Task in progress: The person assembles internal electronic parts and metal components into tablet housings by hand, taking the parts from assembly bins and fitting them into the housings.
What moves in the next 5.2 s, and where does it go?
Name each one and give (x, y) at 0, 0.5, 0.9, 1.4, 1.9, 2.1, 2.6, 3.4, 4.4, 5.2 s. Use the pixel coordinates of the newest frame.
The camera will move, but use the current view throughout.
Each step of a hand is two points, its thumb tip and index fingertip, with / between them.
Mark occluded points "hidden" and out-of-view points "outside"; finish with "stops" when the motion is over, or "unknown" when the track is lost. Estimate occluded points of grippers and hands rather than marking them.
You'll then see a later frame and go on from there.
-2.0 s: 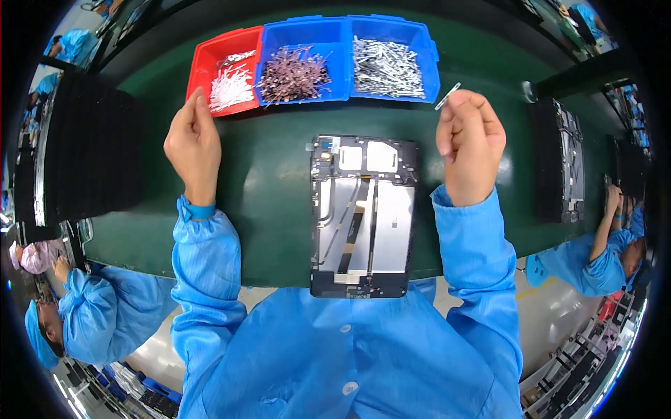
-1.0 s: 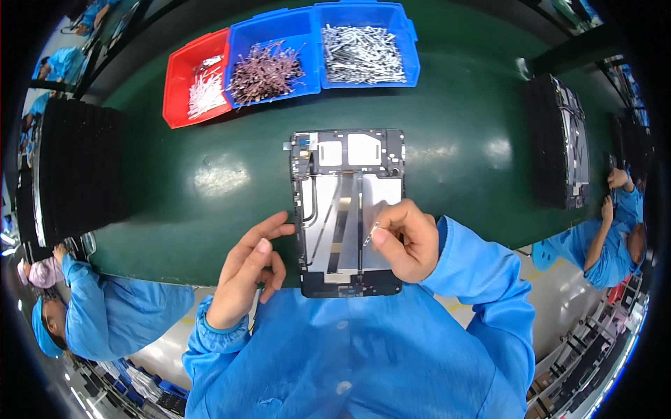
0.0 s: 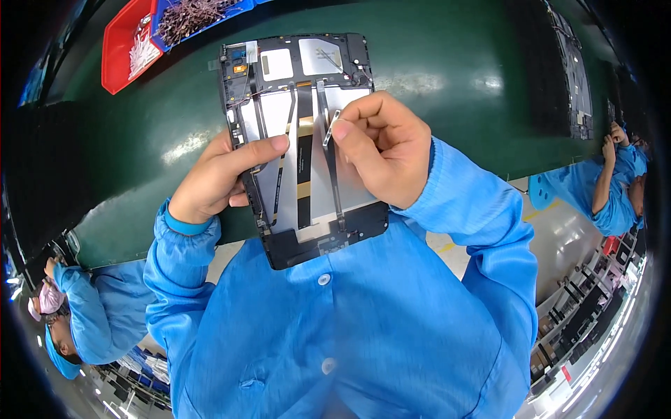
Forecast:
black tablet housing with silver panel and ribbon cables: (304, 150) (304, 149) (274, 143) (162, 111) (216, 97) (218, 99) (222, 97) (229, 97) (233, 96) (255, 88)
small silver metal strip: (331, 128) (333, 118) outside outside (171, 241) (189, 225) (184, 239) (196, 233) (223, 207) (261, 193)
left hand: (281, 138)/(287, 141) (286, 133)/(295, 127) (248, 139)/(260, 123) (210, 174)/(198, 149) (252, 147)/(188, 98) (250, 148)/(180, 100) (266, 148)/(240, 153) (281, 150)/(247, 151) (260, 133)/(178, 85) (264, 139)/(196, 82)
right hand: (333, 133)/(340, 128) (340, 116)/(341, 113) outside unknown

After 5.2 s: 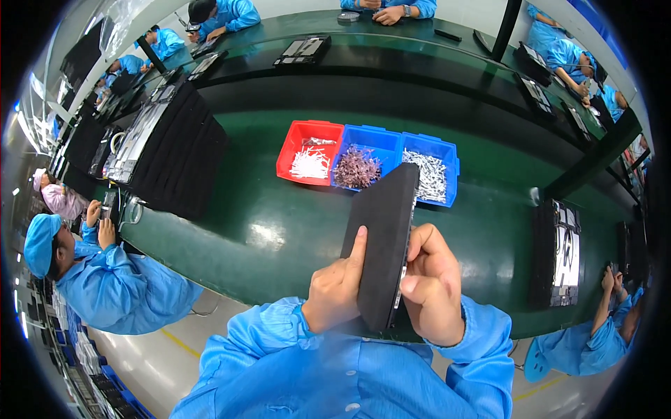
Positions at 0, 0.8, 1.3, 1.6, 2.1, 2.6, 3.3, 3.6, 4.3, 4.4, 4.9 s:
black tablet housing with silver panel and ribbon cables: (384, 246) (383, 246) (379, 244) (381, 245) (379, 245) (379, 297) (371, 291) (371, 291) (418, 283) (426, 284) (440, 289)
left hand: (369, 271)/(362, 227) (369, 272)/(360, 226) (365, 271)/(360, 227) (367, 271)/(361, 227) (366, 273)/(356, 226) (372, 280)/(378, 264) (371, 247)/(381, 242) (367, 251)/(387, 245) (377, 287)/(383, 261) (386, 314)/(392, 262) (381, 346)/(410, 297)
right hand: (399, 284)/(407, 254) (399, 271)/(400, 249) (399, 269)/(396, 244) (398, 271)/(398, 245) (385, 311)/(402, 243) (416, 302)/(405, 280) (389, 310)/(368, 306) (388, 309)/(365, 304) (444, 298)/(445, 282) (450, 299)/(454, 282) (469, 299)/(475, 283)

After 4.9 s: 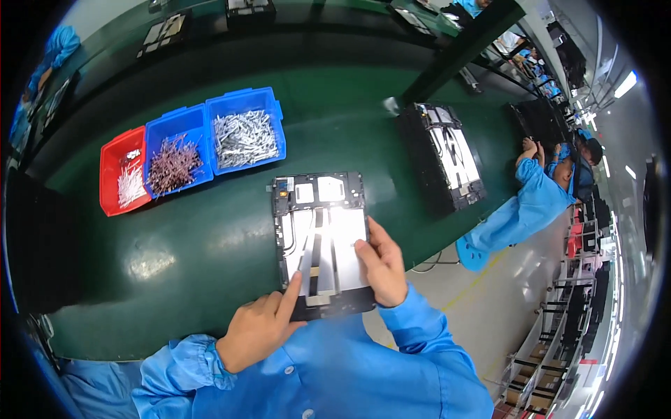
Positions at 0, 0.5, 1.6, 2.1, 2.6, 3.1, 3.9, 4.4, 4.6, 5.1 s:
black tablet housing with silver panel and ribbon cables: (323, 245) (469, 152) (463, 143) (453, 154) (377, 228) (268, 287) (110, 317) (109, 317) (109, 318) (99, 306)
short stack of black tablet housings: (442, 158) (442, 158) (446, 153) (436, 164) (361, 237) (282, 282) (128, 311) (127, 312) (126, 311) (114, 300)
left hand: (298, 331)/(292, 272) (261, 280)/(250, 238) (272, 282)/(268, 257) (278, 286)/(275, 263) (325, 331)/(298, 273) (256, 361)/(238, 324) (151, 371)/(136, 371) (187, 357)/(144, 365) (186, 352)/(143, 365) (171, 345)/(133, 359)
right hand: (360, 242)/(359, 222) (493, 148)/(485, 134) (501, 151)/(479, 156) (476, 170)/(464, 169) (415, 246)/(399, 217) (337, 315)/(315, 260) (164, 327)/(149, 280) (165, 304)/(150, 275) (185, 292)/(172, 275) (266, 242)/(249, 233)

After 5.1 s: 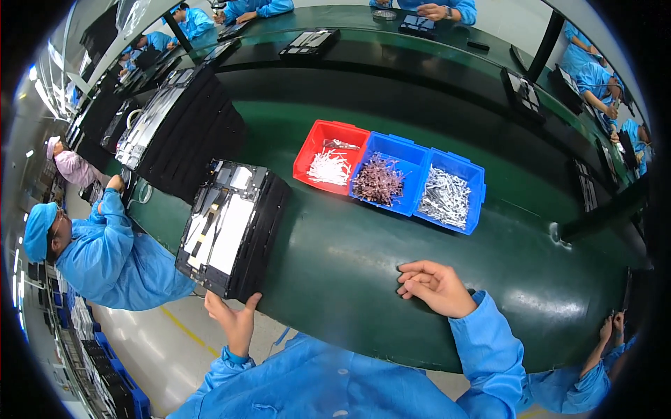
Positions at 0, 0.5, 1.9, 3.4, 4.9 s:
black tablet housing with silver panel and ribbon cables: (221, 227) (217, 214) stops
short stack of black tablet housings: (234, 231) (229, 218) stops
left hand: (255, 298)/(212, 281) (249, 284)/(211, 270) (401, 265)/(396, 265) (397, 263)/(396, 262) (396, 263)/(393, 263)
right hand: (409, 285)/(400, 270) (413, 288)/(404, 273) (423, 281)/(417, 267) stops

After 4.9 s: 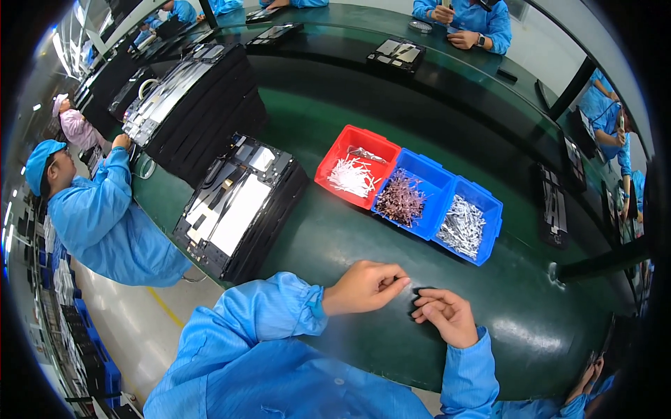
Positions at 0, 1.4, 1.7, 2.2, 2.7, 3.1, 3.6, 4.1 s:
black tablet housing with silver panel and ribbon cables: (553, 206) (541, 190) (536, 203) (518, 269) (495, 314) (463, 332) (425, 333) (417, 330)
left hand: (405, 283)/(402, 282) (405, 286)/(401, 286) (404, 284)/(401, 284) (405, 288)/(403, 286) (404, 287)/(400, 287) (407, 306)/(404, 305) (391, 300)/(396, 287) (349, 374)/(384, 325)
right hand: (426, 308)/(422, 292) (552, 219)/(546, 226) (545, 235)/(538, 245) (523, 315)/(509, 320) (485, 367)/(468, 365) (439, 386)/(417, 390) (393, 386)/(376, 396) (426, 395)/(423, 381)

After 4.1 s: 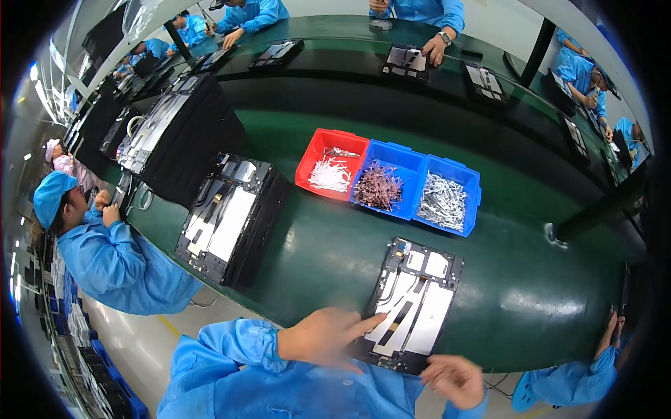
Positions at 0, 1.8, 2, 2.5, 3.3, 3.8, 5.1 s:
left hand: (357, 363)/(382, 309) (382, 256)/(383, 250) (386, 255)/(384, 257) (387, 255)/(383, 258) (386, 257)/(387, 256) (384, 254)/(389, 250) (361, 195)/(358, 187)
right hand: (438, 374)/(432, 361) (454, 261)/(455, 257) (459, 259)/(459, 252) (461, 257)/(461, 247) (463, 259)/(463, 248) (464, 259)/(462, 249) (458, 263)/(458, 254)

